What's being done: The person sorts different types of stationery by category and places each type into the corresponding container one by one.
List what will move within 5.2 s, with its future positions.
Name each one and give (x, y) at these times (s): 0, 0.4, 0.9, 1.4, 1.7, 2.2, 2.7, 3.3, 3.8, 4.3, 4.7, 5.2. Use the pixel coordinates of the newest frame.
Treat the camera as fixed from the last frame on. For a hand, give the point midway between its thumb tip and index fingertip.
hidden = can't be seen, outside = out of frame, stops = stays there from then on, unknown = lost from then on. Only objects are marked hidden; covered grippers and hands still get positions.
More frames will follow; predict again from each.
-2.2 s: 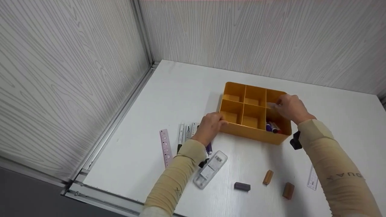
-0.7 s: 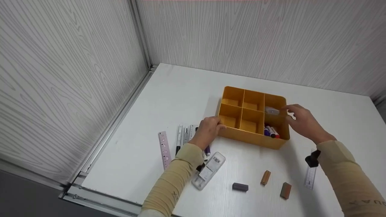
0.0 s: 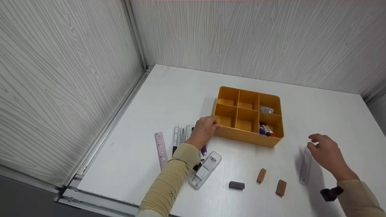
clear plastic ruler: (306, 165) (306, 164) (306, 161) (299, 158) (297, 158) (301, 156) (305, 148) (295, 133) (275, 125) (255, 126) (246, 128) (237, 128)
right hand: (305, 137) (305, 155) (301, 164) (306, 165) (304, 166) (306, 163) (306, 155) (297, 140) (281, 132) (264, 131) (255, 132) (238, 131)

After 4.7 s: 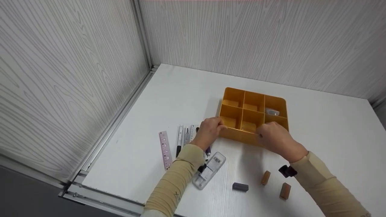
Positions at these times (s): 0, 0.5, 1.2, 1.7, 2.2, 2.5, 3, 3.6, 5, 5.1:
clear plastic ruler: (252, 130) (243, 129) (245, 127) stops
dark brown eraser: (285, 191) (285, 191) (285, 191) (285, 191) (285, 191) (285, 191) (284, 190) (284, 191) (263, 137) (258, 132)
right hand: (261, 134) (244, 132) (239, 133) (252, 129) (276, 143) (283, 160) (276, 184) (277, 189) (259, 136) (254, 133)

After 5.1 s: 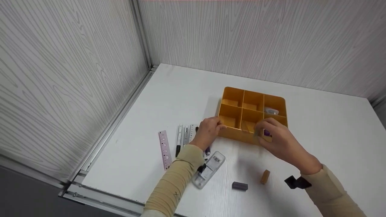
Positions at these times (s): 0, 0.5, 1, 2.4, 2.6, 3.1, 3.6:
dark brown eraser: (258, 131) (242, 122) (232, 118) (227, 122) (227, 122) (229, 123) (232, 124)
right hand: (254, 132) (238, 122) (227, 117) (224, 122) (223, 122) (223, 119) (229, 116)

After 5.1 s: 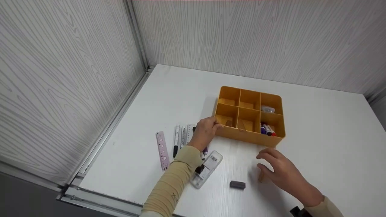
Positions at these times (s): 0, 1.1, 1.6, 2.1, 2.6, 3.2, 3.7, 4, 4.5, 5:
orange-brown eraser: (261, 176) (260, 176) (260, 172) (257, 162) (247, 144) (228, 122) (224, 118) hidden hidden hidden

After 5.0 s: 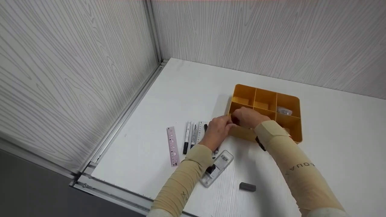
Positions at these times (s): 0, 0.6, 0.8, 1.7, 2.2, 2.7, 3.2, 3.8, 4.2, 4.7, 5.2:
gray eraser: (247, 187) (247, 187) (247, 187) (247, 187) (247, 187) (247, 187) (244, 185) (245, 185) (250, 180) (253, 158) (253, 137)
right hand: (231, 122) (234, 122) (235, 119) (249, 135) (248, 161) (240, 175) (238, 180) (237, 183) (241, 179) (246, 157) (247, 135)

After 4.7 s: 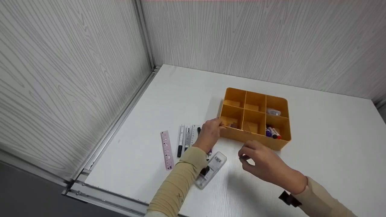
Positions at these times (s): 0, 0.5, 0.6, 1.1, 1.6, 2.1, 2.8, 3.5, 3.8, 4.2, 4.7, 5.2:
gray eraser: (244, 157) (244, 137) (243, 134) (234, 123) (230, 119) (226, 121) stops
right hand: (238, 157) (238, 135) (238, 131) (232, 120) (226, 118) (222, 122) (219, 121) (225, 117) (241, 113) (274, 118) (285, 132) (281, 135)

